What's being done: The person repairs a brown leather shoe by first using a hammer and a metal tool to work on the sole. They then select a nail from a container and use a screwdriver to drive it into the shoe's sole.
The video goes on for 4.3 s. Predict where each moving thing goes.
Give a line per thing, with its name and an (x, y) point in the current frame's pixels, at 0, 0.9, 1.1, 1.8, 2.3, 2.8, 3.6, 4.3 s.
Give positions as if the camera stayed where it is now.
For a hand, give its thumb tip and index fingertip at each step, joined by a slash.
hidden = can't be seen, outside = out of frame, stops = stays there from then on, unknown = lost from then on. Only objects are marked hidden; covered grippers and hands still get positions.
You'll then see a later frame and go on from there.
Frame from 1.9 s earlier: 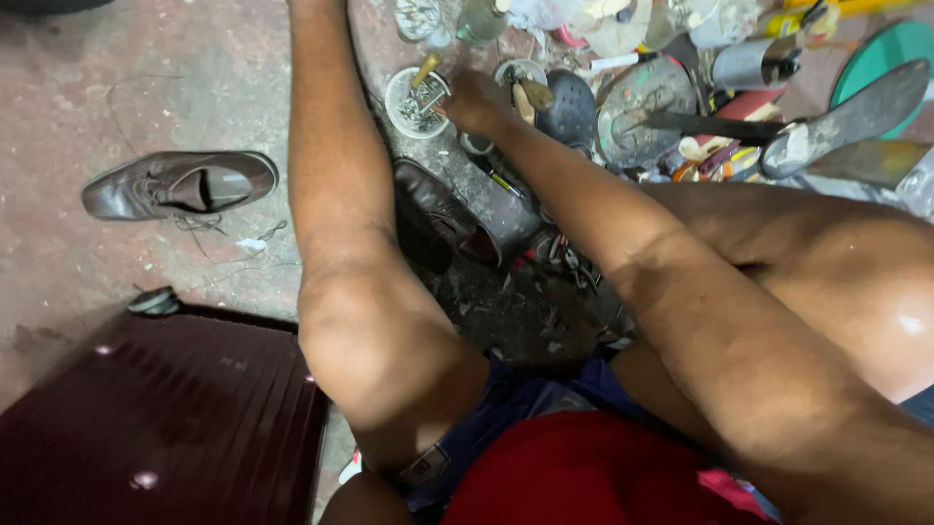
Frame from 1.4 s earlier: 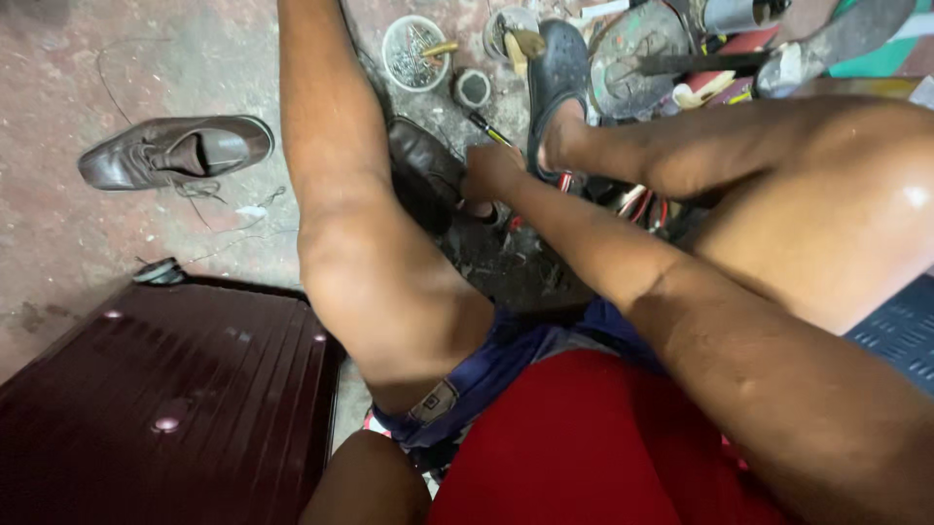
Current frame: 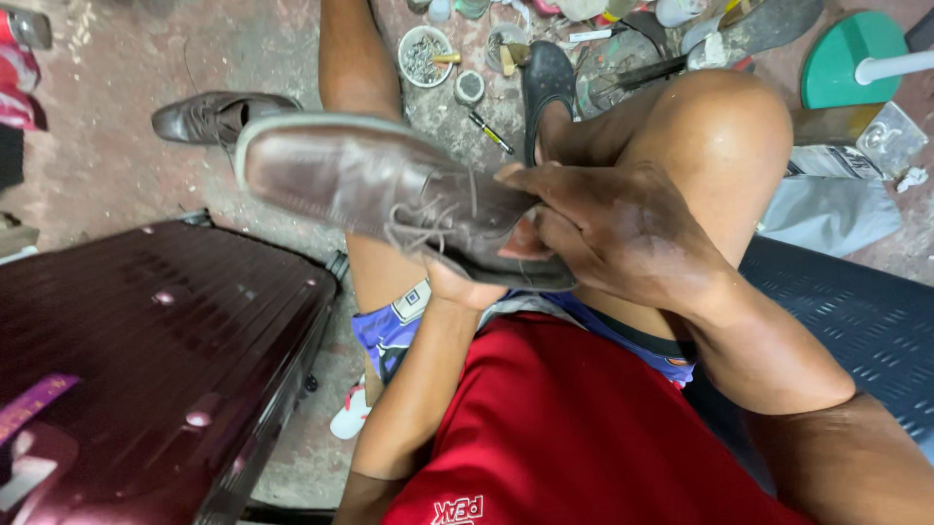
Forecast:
brown leather lace-up shoe: (401, 197) (285, 282) (294, 271) (422, 247) (456, 205) (510, 228) (435, 205) (442, 182)
left hand: (439, 200)/(509, 180) (413, 241)/(446, 207) (414, 225)/(446, 205) (474, 221)/(500, 187) (493, 188)/(503, 178) (510, 168)/(529, 194) (510, 163)/(532, 161) (500, 173)/(514, 145)
right hand: (540, 214)/(516, 174) (615, 211)/(614, 199) (624, 219)/(638, 202) (630, 245)/(641, 229) (595, 250)/(569, 222) (575, 238)/(577, 227) (575, 229)/(568, 213) (550, 232)/(537, 203)

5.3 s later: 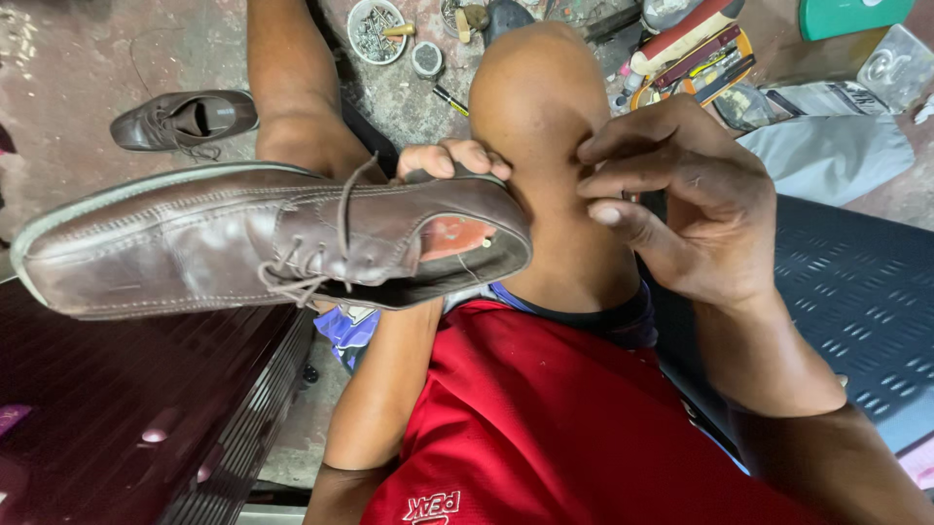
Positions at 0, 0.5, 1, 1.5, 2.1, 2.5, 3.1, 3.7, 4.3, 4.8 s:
brown leather lace-up shoe: (277, 241) (278, 182) (283, 210) (266, 235) (285, 159) (303, 142) (320, 125) (277, 131) (232, 165) (259, 165)
small metal screw: (486, 242) (457, 205) (469, 218) (445, 218) hidden hidden (456, 159) (469, 152) (449, 184) (456, 185)
screwdriver with stars-and-stripes handle: hidden hidden hidden hidden hidden hidden hidden hidden (673, 87) (686, 201)
left hand: (402, 196)/(449, 180) (361, 162)/(414, 139) (385, 183)/(425, 156) (351, 189)/(392, 159) (266, 152)/(298, 115) (301, 130)/(342, 108) (371, 123)/(399, 96) (375, 116)/(416, 78) (351, 145)/(392, 96) (363, 148)/(414, 89)
right hand: (586, 211)/(590, 189) (579, 218)/(581, 200) (594, 208)/(594, 197) (577, 201)/(616, 96) (665, 133)/(658, 129) (572, 207)/(574, 213) (524, 184)/(532, 187) (551, 158)/(551, 157) (676, 113)/(705, 93) (727, 229)/(817, 134)

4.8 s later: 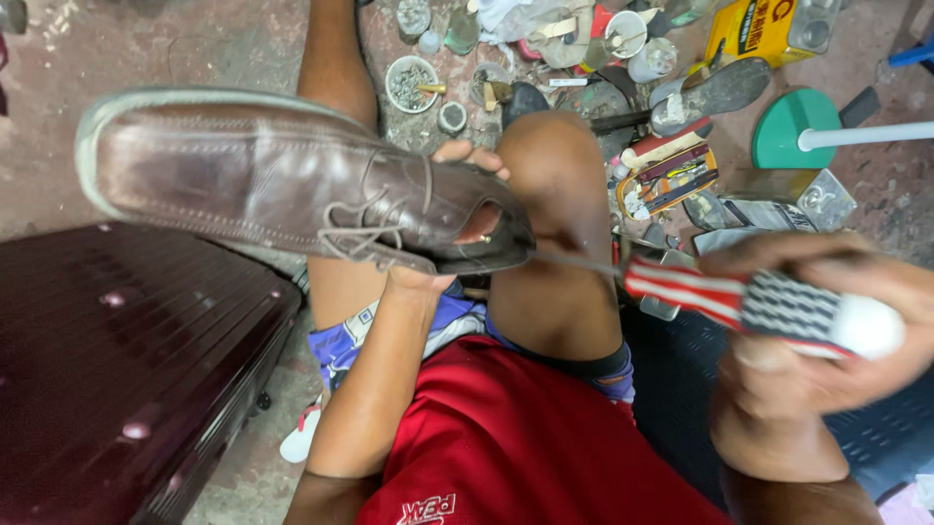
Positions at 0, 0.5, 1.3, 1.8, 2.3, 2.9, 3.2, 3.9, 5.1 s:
brown leather lace-up shoe: (306, 184) (306, 178) (305, 180) (302, 180) (312, 176) (311, 173) (311, 174) (312, 175) (323, 164)
screwdriver with stars-and-stripes handle: (708, 296) (623, 273) (607, 297) (580, 291) (572, 293) (561, 303) (561, 295) (569, 296) (566, 286)
right hand: (746, 327)/(821, 262) (647, 313)/(713, 240) (621, 329)/(639, 275) (550, 343)/(597, 264) (544, 325)/(581, 254) (550, 336)/(562, 298) (554, 338)/(578, 283) (550, 343)/(590, 278) (564, 324)/(581, 254)

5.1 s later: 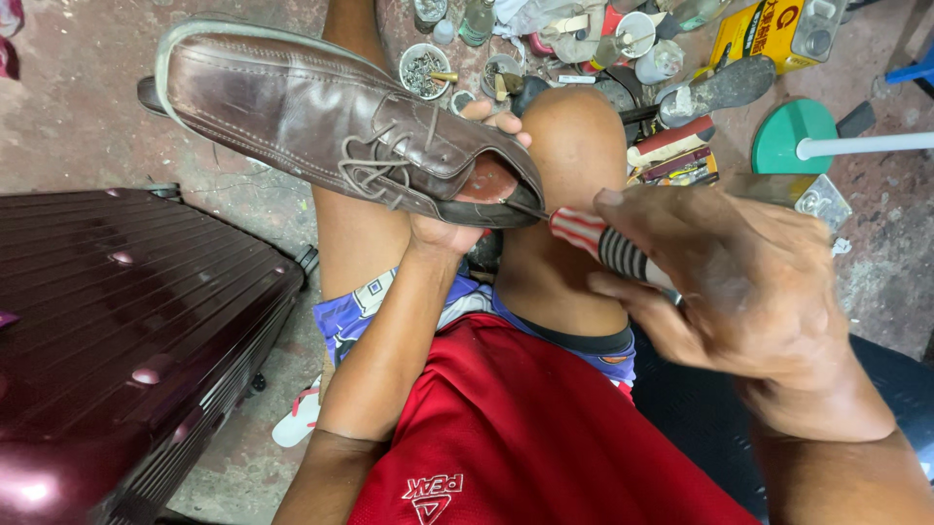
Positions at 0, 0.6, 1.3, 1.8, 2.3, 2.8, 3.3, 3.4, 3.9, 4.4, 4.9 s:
brown leather lace-up shoe: (347, 125) (339, 133) (358, 141) (388, 147) (394, 147) (393, 142) (400, 142) (392, 143) (395, 142) (397, 144) (400, 147)
screwdriver with stars-and-stripes handle: (595, 238) (583, 243) (577, 243) (559, 252) (529, 247) (543, 239) (550, 235) (544, 236) (540, 241) (533, 249) (535, 250)
left hand: (416, 148)/(485, 113) (415, 154)/(470, 114) (426, 154)/(470, 130) (444, 161)/(477, 140) (444, 162)/(488, 140) (451, 160)/(493, 140) (454, 162)/(497, 142) (450, 161)/(494, 139) (450, 160)/(492, 139) (455, 161)/(499, 142) (455, 165)/(499, 145)
right hand: (590, 276)/(613, 206) (585, 287)/(602, 224) (571, 269)/(615, 208) (576, 277)/(599, 219) (547, 292)/(556, 221) (548, 271)/(563, 195) (555, 269)/(573, 191) (556, 266)/(566, 199) (561, 266)/(563, 230) (558, 285)/(549, 259) (549, 295)/(525, 260)

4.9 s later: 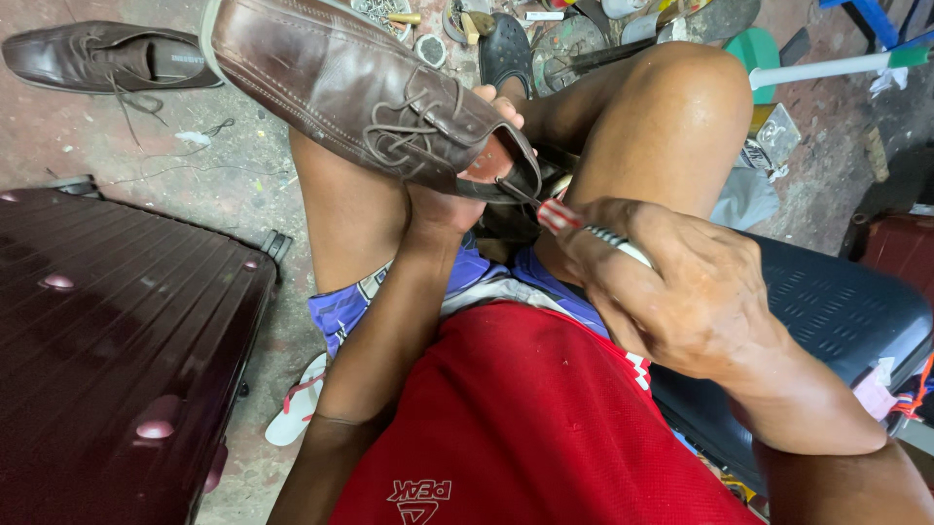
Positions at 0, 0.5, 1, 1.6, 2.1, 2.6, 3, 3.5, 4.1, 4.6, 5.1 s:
brown leather lace-up shoe: (368, 98) (373, 97) (354, 85) (328, 89) (326, 90) (333, 86) (342, 90) (343, 82) (348, 87) stops
screwdriver with stars-and-stripes handle: (566, 223) (589, 208) (589, 213) (588, 208) (591, 216) (591, 209) (603, 212) (588, 206) (595, 205) (606, 195) (607, 201)
left hand: (437, 121)/(487, 96) (442, 130)/(491, 94) (436, 136)/(476, 84) (398, 115)/(454, 81) (398, 120)/(448, 76) (399, 113)/(454, 74) (408, 120)/(462, 77) (413, 112)/(467, 81) (412, 113)/(466, 76) (419, 113)/(469, 83) (423, 121)/(473, 84)
right hand: (579, 272)/(561, 236) (602, 253)/(621, 186) (583, 244)/(615, 183) (588, 247)/(618, 176) (597, 263)/(606, 190) (582, 253)/(617, 165) (604, 266)/(643, 174) (571, 246)/(603, 176) (604, 240)/(622, 190) (594, 249)/(660, 162) (595, 233)/(638, 143)

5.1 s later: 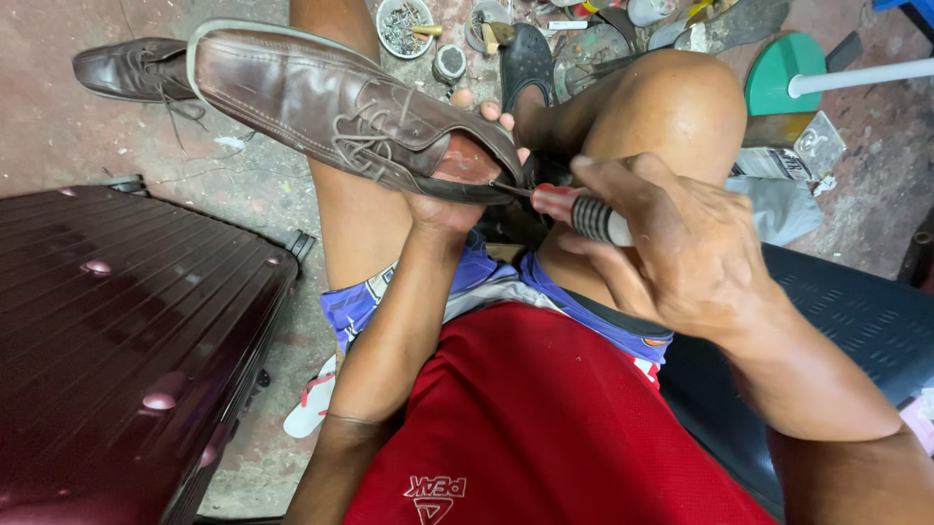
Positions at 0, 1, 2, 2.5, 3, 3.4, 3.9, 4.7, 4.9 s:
brown leather lace-up shoe: (353, 112) (354, 138) (395, 143) (363, 157) (381, 122) (373, 133) (295, 159) (352, 367) (363, 355)
screwdriver with stars-and-stripes handle: (566, 207) (598, 219) (621, 225) (635, 237) (690, 243) (639, 257) (678, 189) (416, 149) (400, 147)
left hand: (420, 138)/(466, 101) (434, 146)/(480, 121) (474, 154)/(508, 135) (451, 148)/(499, 141) (493, 152)/(549, 125) (492, 140)/(538, 117) (424, 151)/(452, 127) (291, 317)/(320, 294) (297, 344)/(285, 301)
right hand: (562, 238)/(587, 151) (665, 273)/(620, 207) (679, 262)/(636, 207) (708, 293)/(675, 245) (745, 313)/(716, 243) (692, 331)/(674, 225) (692, 259)/(673, 179) (416, 224)/(408, 202) (398, 208)/(401, 200)

